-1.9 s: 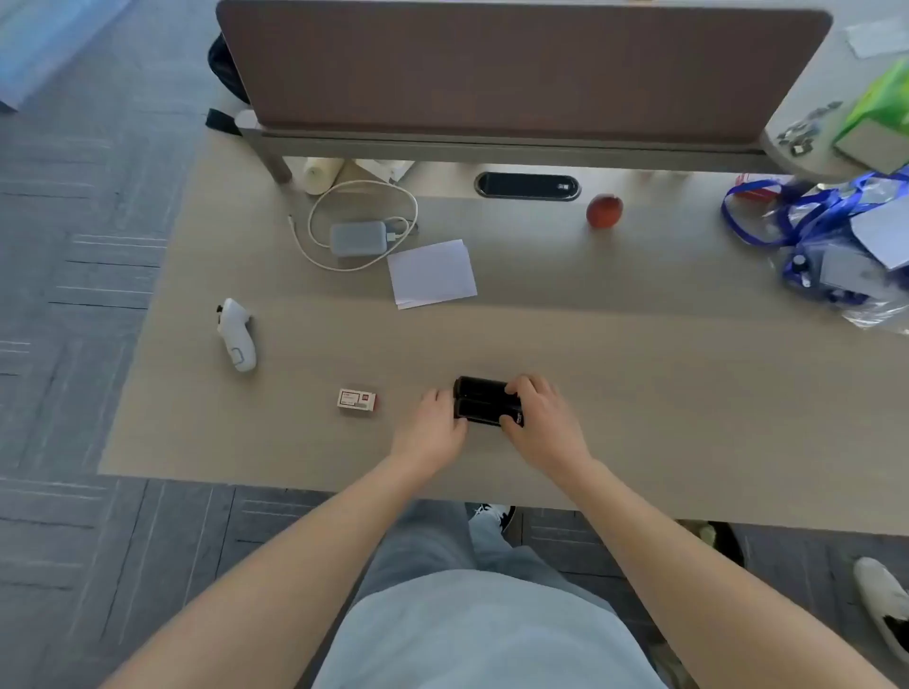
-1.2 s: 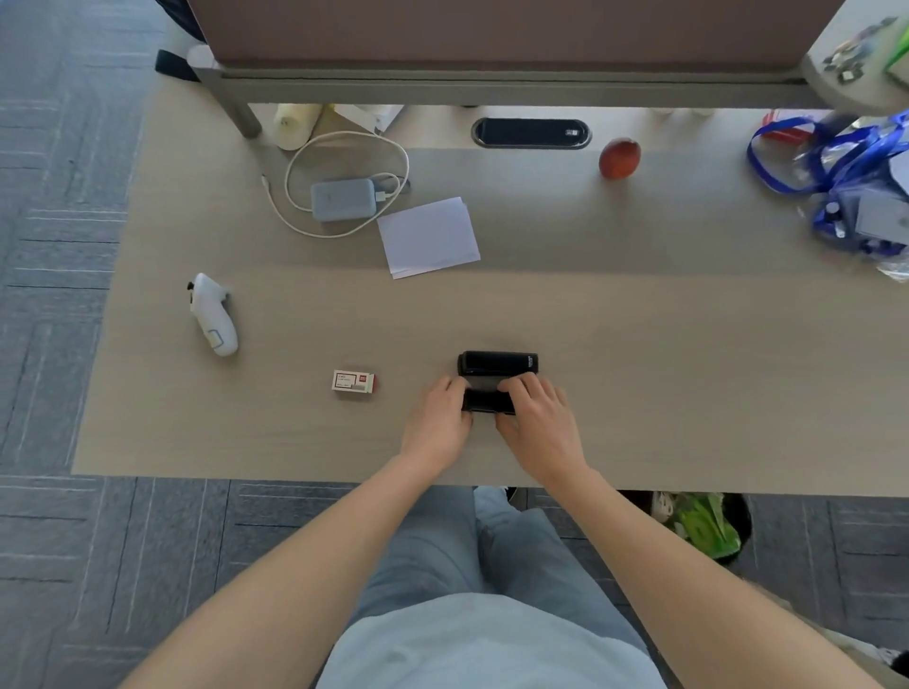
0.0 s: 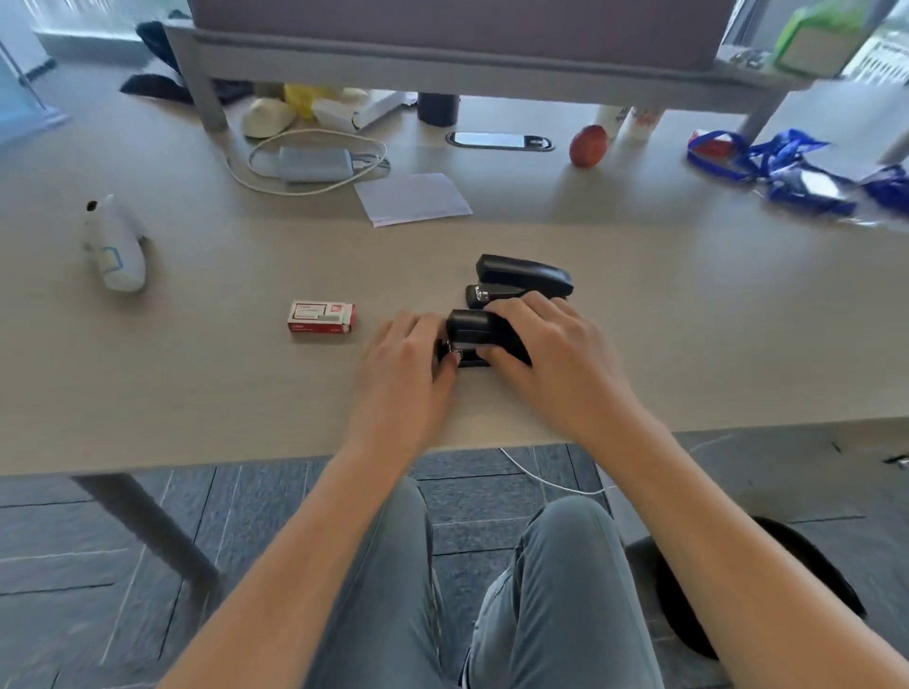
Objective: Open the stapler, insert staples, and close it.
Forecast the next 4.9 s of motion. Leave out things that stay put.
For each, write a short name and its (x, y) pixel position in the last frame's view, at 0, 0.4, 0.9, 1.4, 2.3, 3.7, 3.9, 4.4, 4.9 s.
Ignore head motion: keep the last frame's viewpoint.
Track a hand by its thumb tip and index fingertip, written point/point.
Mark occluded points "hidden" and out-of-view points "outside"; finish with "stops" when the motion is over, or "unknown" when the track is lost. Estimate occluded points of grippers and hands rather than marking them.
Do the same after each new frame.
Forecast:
black stapler: (487, 338) (499, 344) (521, 342) (557, 330) stops
red and white staple box: (321, 317) (321, 317) (321, 317) (326, 315) (332, 336) (345, 339) stops
left hand: (449, 354)/(447, 336) (449, 349)/(448, 335) (442, 345)/(437, 327) (320, 330)/(318, 320) (301, 331)/(298, 301) (333, 347)/(338, 326) stops
right hand: (484, 346)/(490, 306) (535, 305)/(544, 288) (595, 323)/(561, 363) (417, 333)/(420, 334) (351, 342)/(358, 323) (359, 338)/(367, 335) stops

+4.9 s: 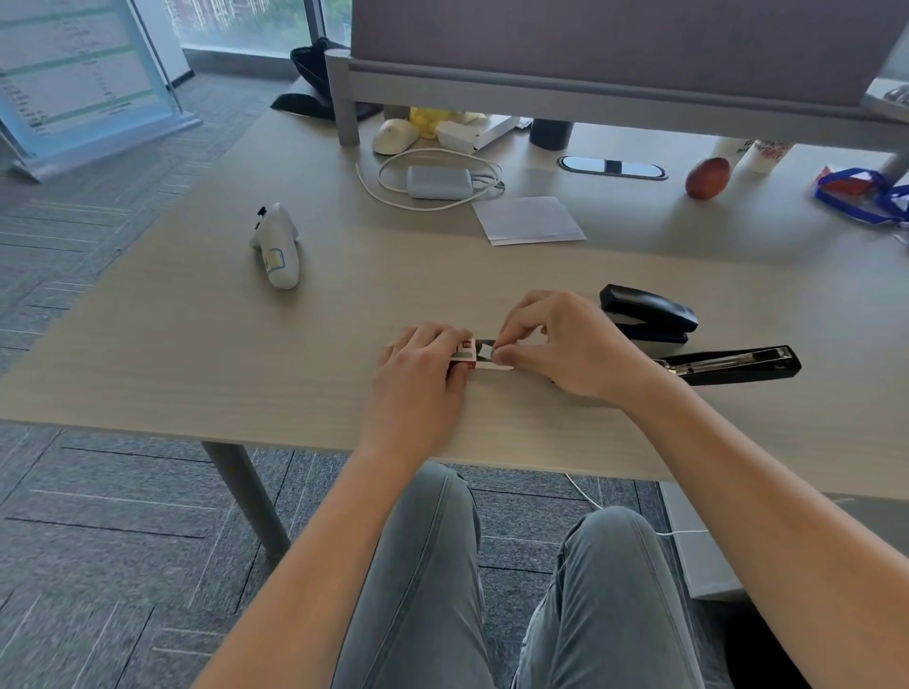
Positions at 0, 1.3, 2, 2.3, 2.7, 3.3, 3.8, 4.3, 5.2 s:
black stapler: (685, 368) (624, 375) (634, 372) (632, 372) (631, 373) (629, 375) (631, 378) (632, 378) (621, 378)
silver staple strip: (487, 351) (666, 328) (671, 350) (665, 362) (663, 363) (664, 364) (670, 367) (672, 368) hidden
left hand: (461, 360)/(467, 337) (591, 394)/(585, 349) (596, 393)/(583, 339) (595, 393)/(583, 341) (595, 395)/(583, 340) (587, 391)/(565, 340) (580, 394)/(570, 347) (580, 397)/(572, 352) (585, 404)/(565, 376)
right hand: (491, 354)/(497, 355) (674, 332)/(660, 322) (682, 352)/(672, 342) (674, 359)/(667, 354) (676, 353)/(659, 357) (674, 352)/(668, 364) (688, 353)/(673, 365) (692, 351)/(678, 368) (678, 353)/(659, 360)

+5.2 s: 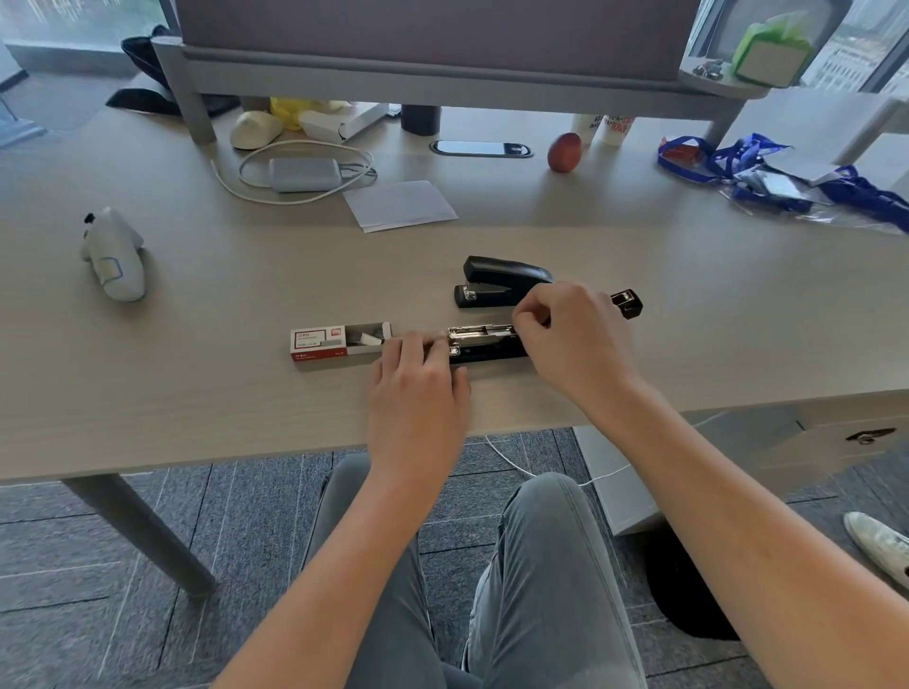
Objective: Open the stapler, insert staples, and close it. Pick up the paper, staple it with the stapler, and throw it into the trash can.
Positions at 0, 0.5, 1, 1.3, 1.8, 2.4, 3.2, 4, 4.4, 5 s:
black stapler: (490, 342) (481, 345) (519, 342) (526, 338) (522, 326) (499, 330) (482, 274) (486, 273) (489, 272) (536, 264)
white paper sheet: (399, 205) (399, 205) (399, 205) (399, 205) (399, 205) (399, 205) (408, 198) (434, 207) (431, 176) (429, 205)
left hand: (456, 371)/(437, 348) (452, 370)/(439, 353) (456, 367)/(435, 308) (469, 369)/(447, 312) (493, 362)/(449, 282) (480, 356)/(453, 285) (412, 228)/(409, 199) (397, 212)/(404, 208) (398, 185)/(392, 199) (386, 220)/(388, 197)
right hand: (528, 311)/(516, 320) (494, 321)/(474, 328) (552, 340)/(551, 344) (584, 317)/(589, 320) (524, 335)/(522, 299) (504, 340)/(504, 302) (489, 290)/(492, 263) (491, 291)/(495, 265) (491, 290)/(495, 271) (517, 282)/(536, 290)

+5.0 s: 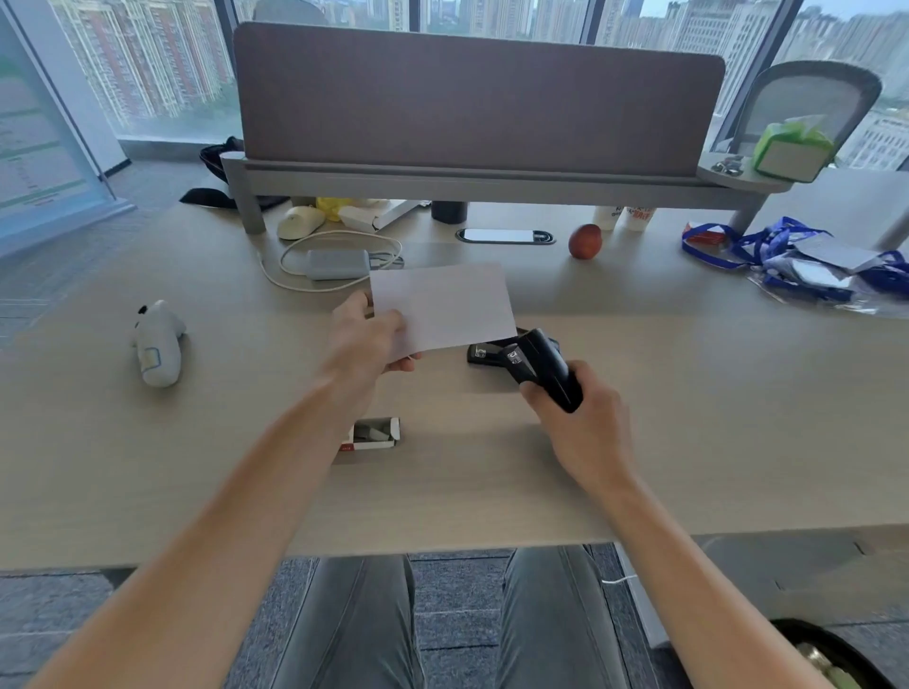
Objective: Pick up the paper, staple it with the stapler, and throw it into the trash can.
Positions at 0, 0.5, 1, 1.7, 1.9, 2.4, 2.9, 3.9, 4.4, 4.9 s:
black stapler: (544, 369) (577, 423) (568, 444) (580, 450) (578, 459) (569, 458) (568, 453) (557, 422) stops
white paper sheet: (442, 307) (477, 358) (487, 379) (494, 381) (498, 390) (492, 390) (466, 370) (586, 388) (637, 446) (779, 480)
left hand: (399, 322)/(403, 298) (424, 350)/(443, 328) (443, 362)/(442, 336) (489, 398)/(502, 399) (492, 402)/(502, 401) (495, 411)/(500, 408) (466, 395)/(473, 387) (532, 385)/(575, 392) (614, 413)/(618, 433) (732, 436)/(761, 494)
right hand: (526, 384)/(546, 392) (577, 399)/(557, 418) (558, 415)/(536, 438) (572, 405)/(544, 443) (572, 416)/(542, 450) (558, 416)/(541, 450) (542, 453)/(547, 456) (646, 372)/(639, 382) (711, 417)/(702, 434) (896, 502)/(850, 522)

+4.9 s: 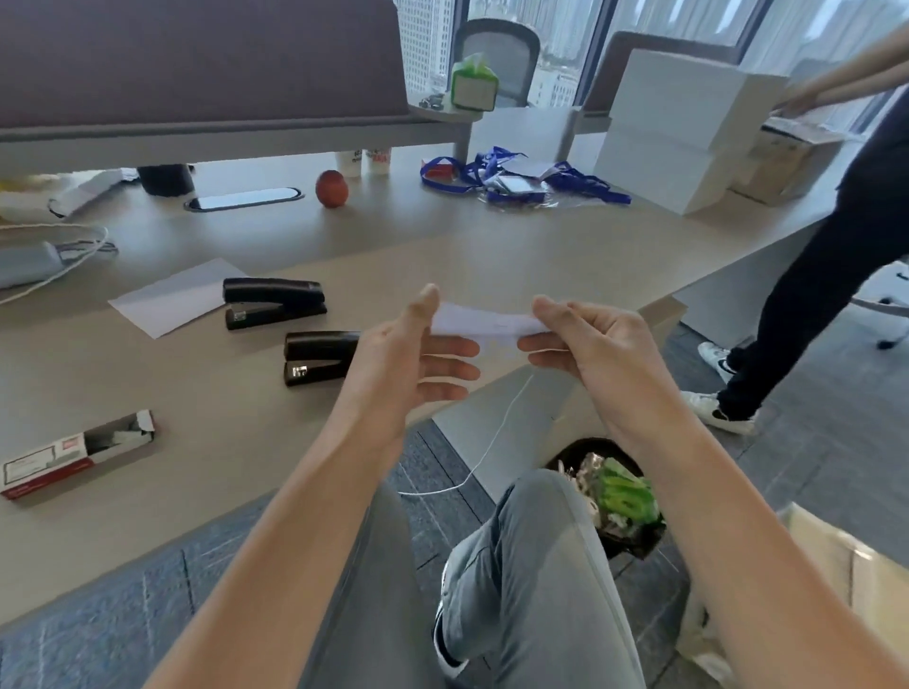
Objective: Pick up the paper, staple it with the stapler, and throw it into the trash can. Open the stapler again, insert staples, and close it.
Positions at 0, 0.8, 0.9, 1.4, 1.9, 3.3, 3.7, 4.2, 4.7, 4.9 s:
black stapler: (324, 357) (324, 357) (324, 357) hidden hidden (344, 351) (370, 318) (349, 277) (296, 274) (298, 274)
black stapler: (274, 301) (274, 301) (274, 301) (274, 301) (274, 301) (274, 301) (274, 301) (281, 277) (284, 299) (288, 323)
white paper sheet: (487, 322) (697, 436) (692, 447) (638, 478) (600, 453) stops
left hand: (434, 295)/(469, 332) (682, 445)/(702, 438) (675, 449)/(692, 442) (604, 518)/(579, 503) (591, 507)/(563, 501) (317, 364)/(300, 351) (314, 323)/(299, 320) (304, 315)/(270, 271) (304, 333)/(274, 284) (286, 358)/(264, 301)
right hand: (535, 301)/(520, 327) (754, 471)/(743, 477) (746, 483)/(735, 486) (674, 502)/(669, 496) (639, 496)/(636, 500) (353, 360)/(348, 327) (388, 320)/(383, 299) (375, 278)/(365, 262) (340, 286)/(311, 268) (326, 317)/(299, 306)

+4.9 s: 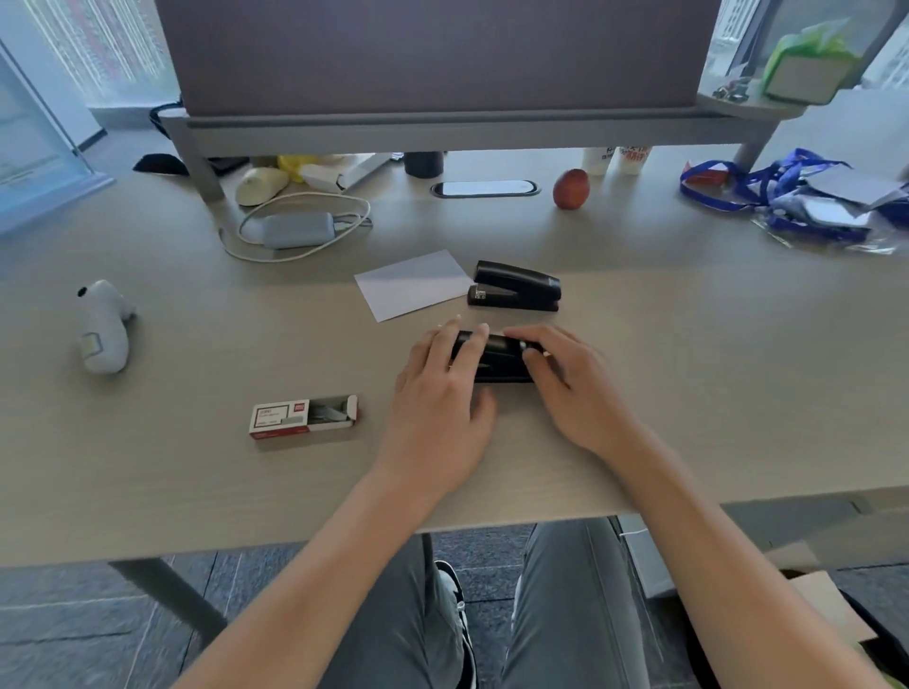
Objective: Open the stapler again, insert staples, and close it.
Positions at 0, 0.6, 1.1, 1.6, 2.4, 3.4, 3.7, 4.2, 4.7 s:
black stapler: (496, 358) (485, 409) (471, 405) (507, 406) (550, 396) (550, 396) (550, 396) (550, 396) (492, 405)
red and white staple box: (303, 416) (303, 416) (303, 416) (303, 416) (305, 415) (319, 410) (323, 412) (301, 415) (301, 415)
silver staple strip: hidden hidden hidden hidden hidden hidden (325, 394) (412, 374) (518, 356)
left hand: (482, 390)/(478, 324) (445, 443)/(416, 393) (447, 459)/(420, 416) (449, 456)/(418, 405) (331, 448)/(329, 413) (319, 449)/(296, 392) (317, 448)/(286, 388) (369, 454)/(337, 392) (482, 448)/(441, 377)
right hand: (533, 352)/(508, 332) (518, 405)/(512, 366) (467, 416)/(468, 378) (568, 372)/(561, 371) (391, 424)/(387, 433) (322, 398)/(329, 404) (331, 386)/(331, 395) (419, 367)/(420, 360) (525, 357)/(516, 348)

